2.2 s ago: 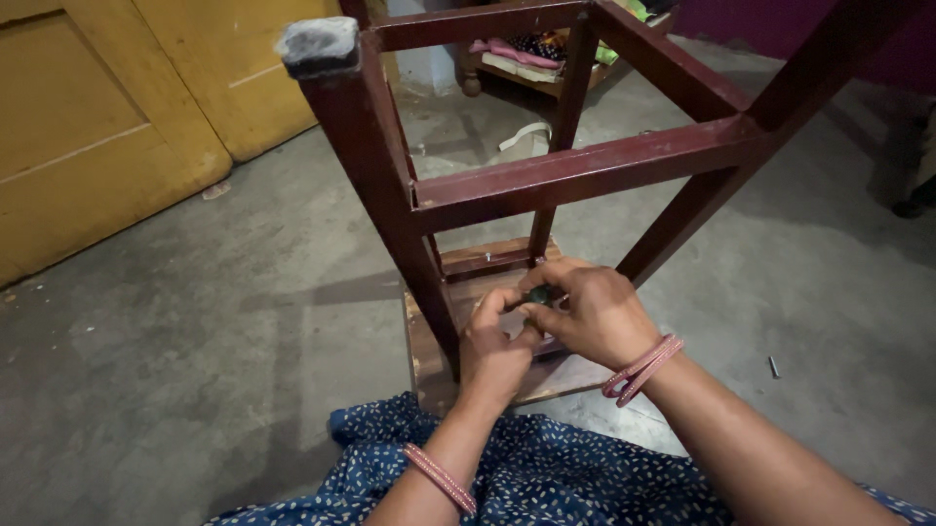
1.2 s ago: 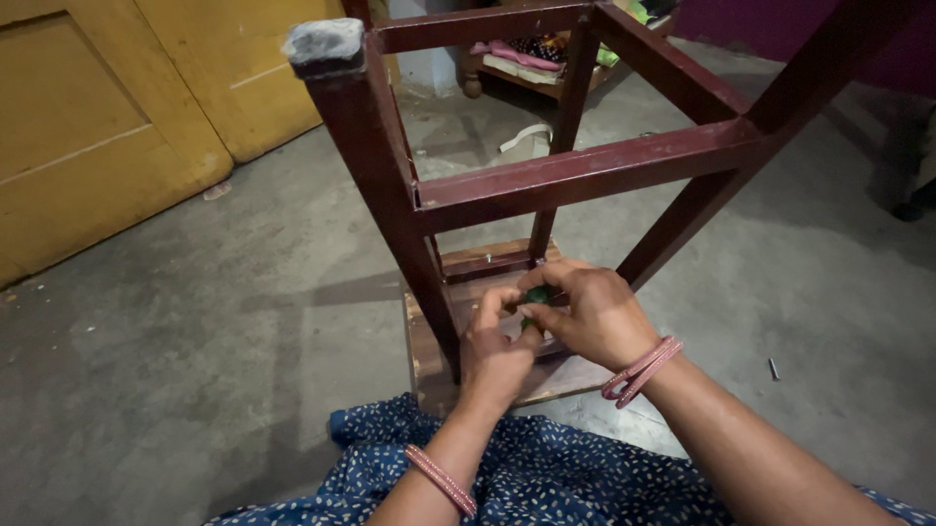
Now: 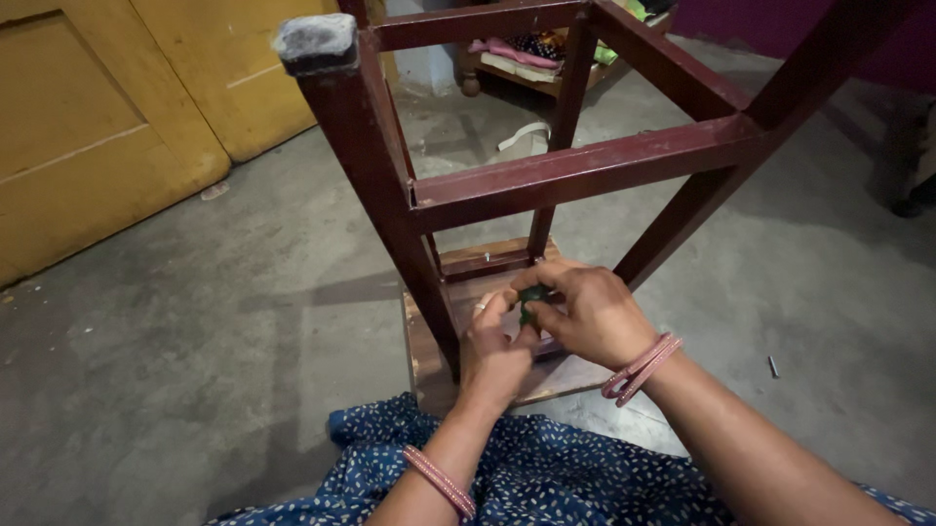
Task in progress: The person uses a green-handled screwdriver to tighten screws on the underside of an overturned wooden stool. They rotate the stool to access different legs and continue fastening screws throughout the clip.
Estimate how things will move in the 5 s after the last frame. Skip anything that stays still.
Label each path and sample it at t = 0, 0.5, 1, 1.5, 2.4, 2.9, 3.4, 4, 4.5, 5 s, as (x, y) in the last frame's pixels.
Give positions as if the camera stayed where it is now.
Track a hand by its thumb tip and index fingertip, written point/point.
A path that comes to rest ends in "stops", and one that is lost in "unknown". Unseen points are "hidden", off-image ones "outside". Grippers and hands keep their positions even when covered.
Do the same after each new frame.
right hand: (531, 309)/(520, 286) (530, 311)/(521, 290) (529, 313)/(520, 286) (536, 316)/(516, 281) (542, 316)/(518, 281) (540, 315)/(521, 280) (532, 311)/(533, 281) (534, 309)/(530, 290) (531, 310)/(535, 281) (531, 314)/(536, 275)

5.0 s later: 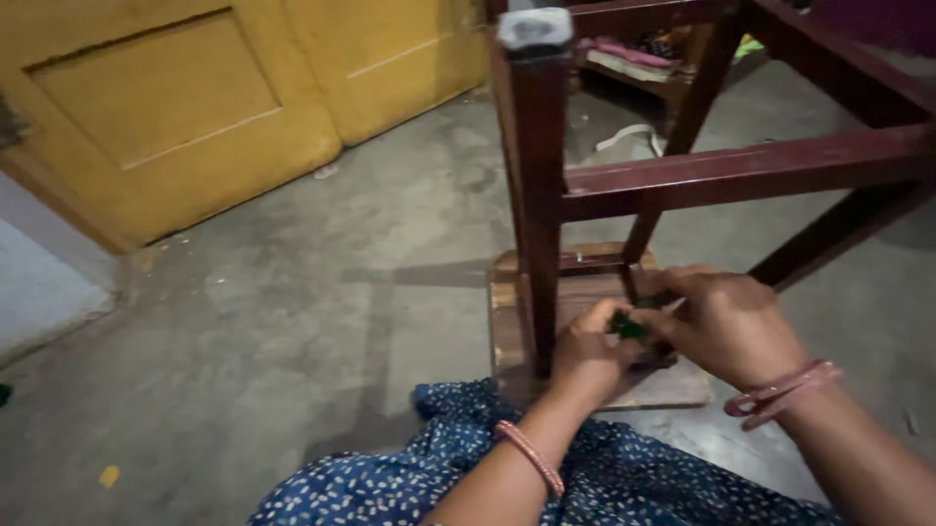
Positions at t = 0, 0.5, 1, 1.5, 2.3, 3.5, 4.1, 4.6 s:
green-handled screwdriver: (627, 324) (641, 318) (641, 324) (644, 317) (630, 325) (600, 342) (579, 341) (584, 348)
left hand: (642, 344)/(628, 313) (639, 339)/(633, 313) (644, 342)/(638, 309) (643, 339)/(634, 311) (640, 338)/(632, 312) (611, 363)/(584, 334) (592, 363)/(571, 343) (588, 367)/(576, 336)
right hand: (640, 318)/(648, 279) (651, 328)/(650, 294) (648, 325)/(648, 306) (651, 321)/(646, 297) (635, 310)/(641, 289) (653, 344)/(651, 318) (671, 339)/(667, 327) (645, 361)/(640, 350)

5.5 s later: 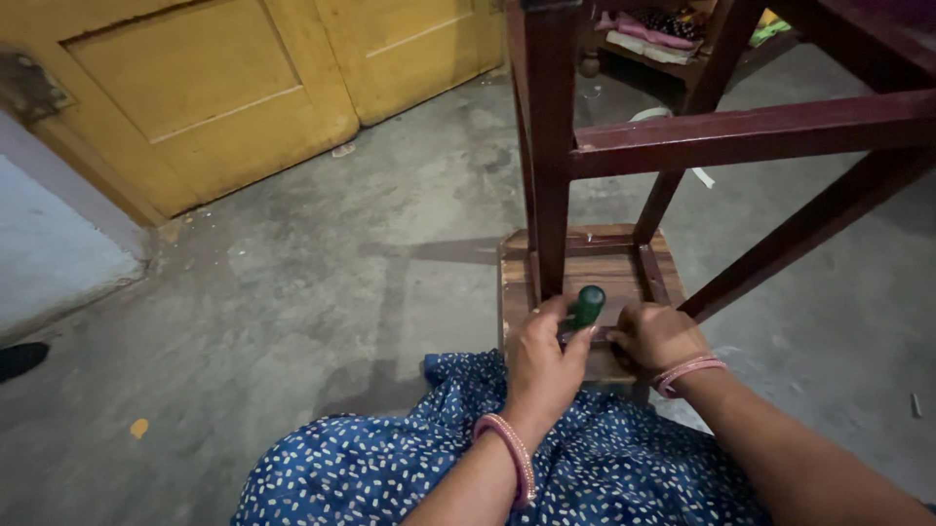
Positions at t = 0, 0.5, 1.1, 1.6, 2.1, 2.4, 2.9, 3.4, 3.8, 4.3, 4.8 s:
right hand: (608, 334)/(628, 330) (612, 328)/(625, 333) (612, 329)/(630, 331) (612, 329)/(624, 324) (612, 329)/(628, 324) (613, 332)/(629, 312) (611, 333)/(614, 309) (611, 330)/(615, 306) (610, 343)/(623, 311) stops

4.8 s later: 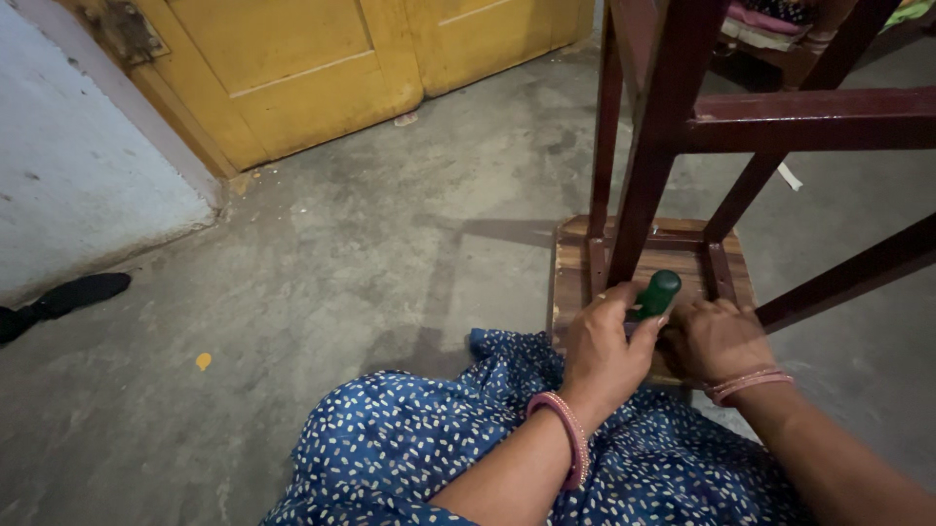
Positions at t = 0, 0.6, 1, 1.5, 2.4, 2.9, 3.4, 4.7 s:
green-handled screwdriver: (657, 297) (654, 297) (655, 297) (658, 298) (655, 297) (656, 299) (653, 301) (652, 316)
left hand: (659, 314)/(652, 290) (656, 315)/(648, 291) (659, 318)/(653, 293) (661, 317)/(652, 293) (658, 318)/(648, 293) (659, 321)/(648, 295) (656, 322)/(646, 298) (665, 335)/(646, 310)
right hand: (666, 340)/(682, 319) (668, 338)/(682, 329) (663, 340)/(677, 324) (670, 344)/(664, 308) (671, 332)/(688, 334) (677, 335)/(687, 336) (681, 327)/(689, 317) (813, 336)/(805, 329)

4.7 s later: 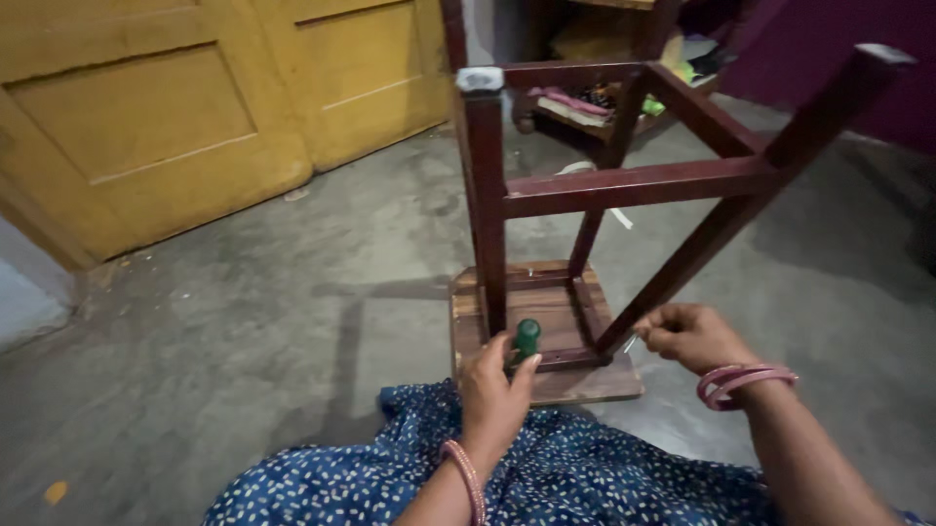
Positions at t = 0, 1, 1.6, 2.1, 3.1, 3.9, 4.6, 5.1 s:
green-handled screwdriver: (525, 342) (552, 344) (568, 337) (570, 333) (565, 335) stops
silver screw: (630, 343) (747, 315) (768, 339) (772, 367) (775, 382) (758, 385) (766, 384) (766, 384)
left hand: (537, 356)/(520, 337) (565, 359)/(554, 335) (583, 347)/(571, 334) (585, 343)/(579, 328) (578, 344)/(571, 326) (575, 349)/(572, 326) (577, 348)/(572, 330) (577, 354)/(570, 335)
right hand: (647, 336)/(643, 332) (764, 310)/(763, 314) (784, 328)/(784, 336) (790, 360)/(786, 359) (790, 376)/(789, 377) (777, 381)/(782, 383) (812, 379)/(815, 381) (846, 433)/(846, 429)

